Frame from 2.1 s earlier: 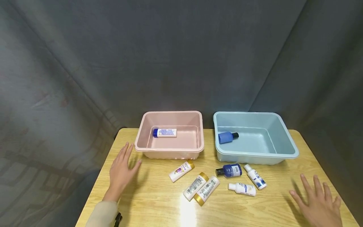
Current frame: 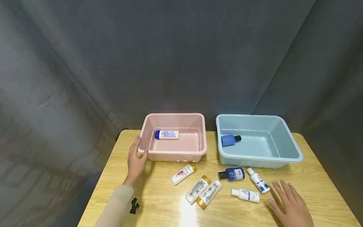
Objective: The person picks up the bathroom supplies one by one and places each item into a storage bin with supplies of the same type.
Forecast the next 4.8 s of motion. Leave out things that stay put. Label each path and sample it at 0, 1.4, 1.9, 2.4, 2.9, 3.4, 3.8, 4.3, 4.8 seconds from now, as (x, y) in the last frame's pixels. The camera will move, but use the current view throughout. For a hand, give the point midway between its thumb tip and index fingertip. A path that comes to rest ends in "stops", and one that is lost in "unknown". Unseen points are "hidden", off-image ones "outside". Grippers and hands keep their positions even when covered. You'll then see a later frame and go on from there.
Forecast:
right hand: (276, 190) (234, 201) (223, 198) (213, 197) (211, 197) stops

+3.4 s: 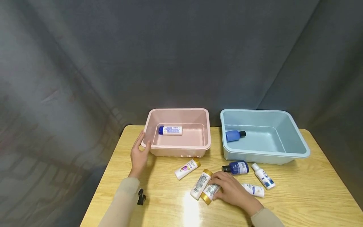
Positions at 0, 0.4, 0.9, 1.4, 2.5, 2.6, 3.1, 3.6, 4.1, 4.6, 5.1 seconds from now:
white bottle with gold cap: (212, 190) (213, 190) (212, 191) (212, 192) (213, 187) (213, 187) (208, 180) (209, 173) (207, 167) (201, 159) (196, 154)
right hand: (213, 193) (214, 193) (214, 194) (215, 195) (214, 190) (213, 190) (210, 183) (211, 175) (210, 168) (204, 161) (198, 157)

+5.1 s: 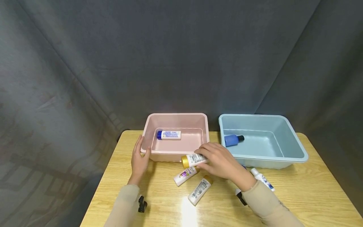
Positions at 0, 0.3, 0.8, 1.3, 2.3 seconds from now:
white bottle with gold cap: (196, 160) (195, 156) (193, 151) (186, 146) (187, 139)
right hand: (198, 162) (197, 159) (195, 153) (189, 149) (189, 142)

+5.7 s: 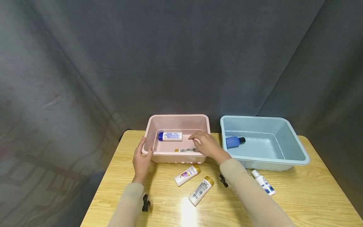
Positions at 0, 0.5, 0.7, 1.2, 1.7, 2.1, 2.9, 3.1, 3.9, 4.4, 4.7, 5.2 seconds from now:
right hand: (193, 141) (195, 145) (196, 149) (198, 161) (199, 175) (200, 181) (200, 190) (201, 190) (203, 193) stops

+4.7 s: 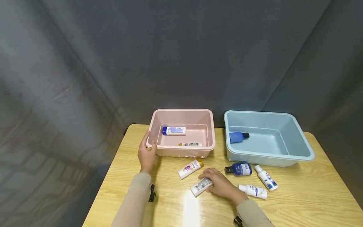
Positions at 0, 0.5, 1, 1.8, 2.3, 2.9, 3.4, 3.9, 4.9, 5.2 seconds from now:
white bottle with gold cap: (204, 185) (204, 185) (205, 182) (203, 178) (204, 174) (206, 167) (205, 159) (198, 154) (191, 146) (191, 144)
right hand: (205, 186) (204, 188) (206, 186) (203, 180) (204, 176) (207, 170) (208, 161) (198, 155) (191, 147) (190, 145)

